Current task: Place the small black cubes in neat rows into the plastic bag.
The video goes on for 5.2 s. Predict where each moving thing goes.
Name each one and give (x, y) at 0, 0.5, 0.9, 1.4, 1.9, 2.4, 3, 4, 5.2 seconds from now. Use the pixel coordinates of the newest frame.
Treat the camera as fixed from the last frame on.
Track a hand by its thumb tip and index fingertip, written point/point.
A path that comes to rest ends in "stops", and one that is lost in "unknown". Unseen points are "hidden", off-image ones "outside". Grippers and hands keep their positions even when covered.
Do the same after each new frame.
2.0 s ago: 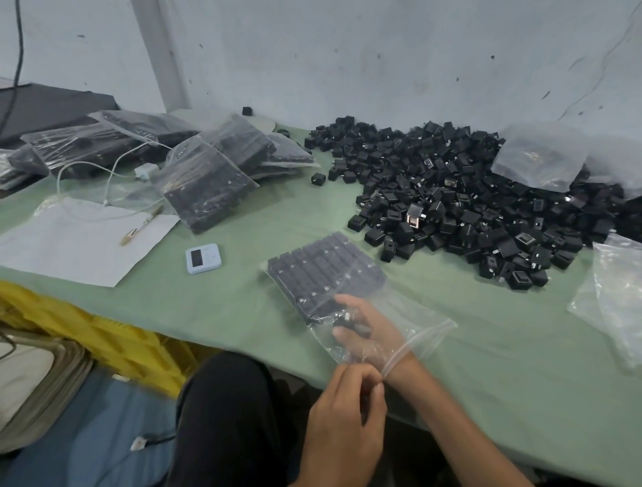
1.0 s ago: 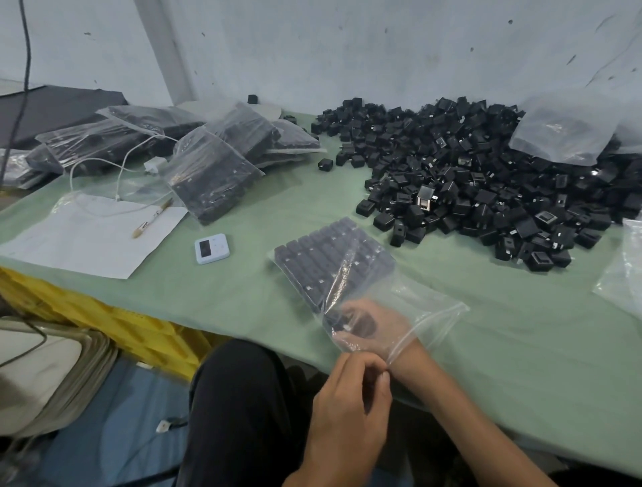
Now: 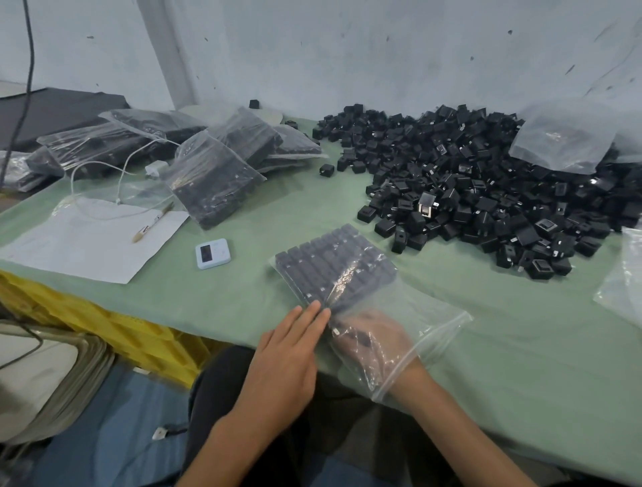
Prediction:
small black cube: hidden hidden hidden hidden (527, 214) (430, 391) (350, 321) hidden hidden
left hand: (308, 351)/(326, 306) (308, 368)/(331, 331) (309, 363)/(336, 327) (309, 356)/(342, 326) (313, 365)/(335, 332) (310, 368)/(330, 330) (309, 368)/(329, 330) (309, 378)/(343, 327) (318, 371)/(352, 336)
right hand: (389, 316)/(382, 306) (355, 357)/(345, 339) (475, 246)/(463, 235) (477, 229)/(491, 219) (540, 220)/(522, 196) (426, 394)/(416, 379) (353, 316)/(346, 315) (349, 328)/(342, 320) (406, 255)/(389, 232)

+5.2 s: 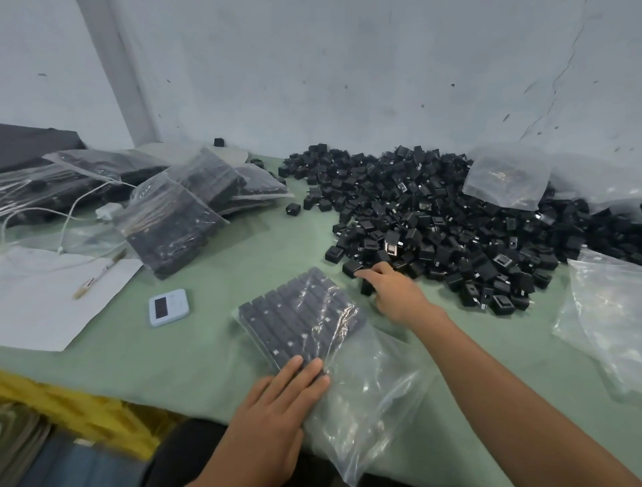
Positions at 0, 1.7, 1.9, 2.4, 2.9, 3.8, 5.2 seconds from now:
small black cube: (367, 285) (337, 364) (337, 364) (344, 372) hidden hidden hidden
small black cube: hidden hidden hidden hidden hidden (414, 293) (347, 357)
left hand: (286, 441)/(323, 393) (287, 431)/(318, 374) (288, 426)/(319, 370) (305, 411)/(323, 365) (306, 417)/(330, 371) (307, 422)/(334, 379) (307, 418)/(335, 373)
right hand: (375, 295)/(357, 271) (334, 371)/(330, 349) (334, 367)/(331, 352) (330, 375)/(329, 352) (347, 408)/(329, 380) (417, 281)/(406, 282) (353, 367)/(348, 338)

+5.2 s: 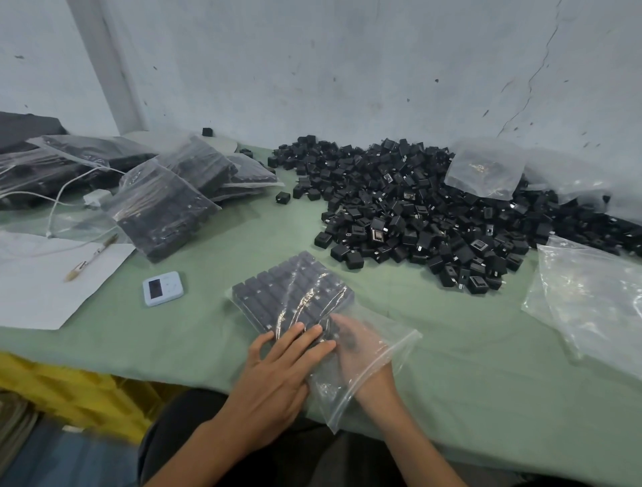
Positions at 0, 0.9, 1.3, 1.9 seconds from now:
left hand: (299, 385)/(326, 345) (317, 355)/(334, 327) (318, 358)/(336, 336) (320, 361)/(337, 339)
right hand: (342, 340)/(337, 315) (340, 361)/(340, 329) (411, 372)/(400, 377) (372, 257)/(381, 249)

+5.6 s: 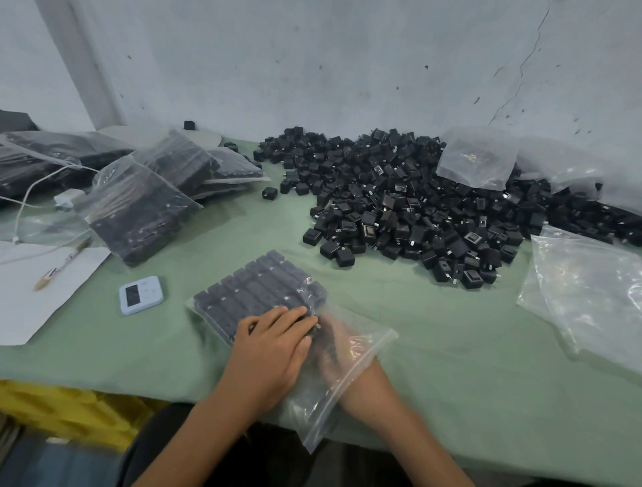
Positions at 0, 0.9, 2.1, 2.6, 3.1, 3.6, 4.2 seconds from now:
left hand: (305, 338)/(311, 324) (313, 324)/(318, 319) (375, 337)/(369, 328) (375, 340)/(372, 329) (299, 312)/(303, 292) (305, 318)/(318, 297) (309, 317)/(319, 294)
right hand: (320, 347)/(310, 322) (364, 253)/(361, 247) unknown

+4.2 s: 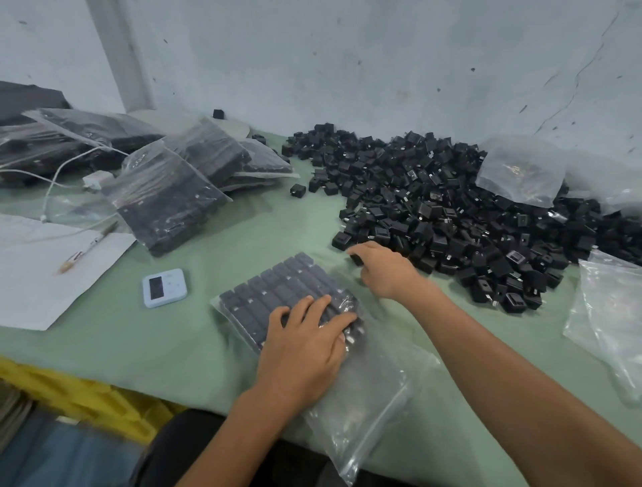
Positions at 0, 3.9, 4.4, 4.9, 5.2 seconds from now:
clear zip bag with rows of black cubes: (319, 343) (328, 350) (328, 341) stops
small black cube: hidden (488, 295) (488, 295) (473, 283) (492, 301)
left hand: (340, 330)/(349, 306) (438, 349)/(418, 342) (348, 306)/(340, 277) (347, 302)/(347, 278) (411, 413)/(382, 368)

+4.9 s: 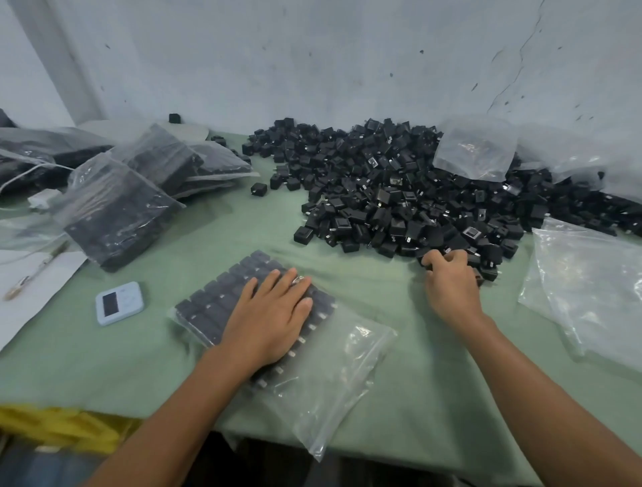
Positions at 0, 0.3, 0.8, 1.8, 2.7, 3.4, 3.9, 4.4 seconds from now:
clear zip bag with rows of black cubes: (284, 336) (284, 336) (280, 340) (281, 337) (290, 309) stops
small black cube: (431, 263) (448, 278) (367, 401) (280, 402) (284, 361) hidden hidden hidden
small black cube: hidden hidden hidden hidden hidden hidden (412, 240) (431, 281)
left hand: (306, 296)/(307, 272) (359, 397)/(335, 357) (328, 418)/(329, 393) (250, 373)/(233, 317) (269, 357)/(264, 320) (284, 369)/(287, 357) stops
right hand: (432, 276)/(426, 263) (448, 282)/(441, 274) (365, 406)/(365, 386) (287, 412)/(280, 391) (286, 366)/(276, 363) (420, 273)/(412, 261) (405, 247)/(418, 228) (431, 299)/(430, 291)

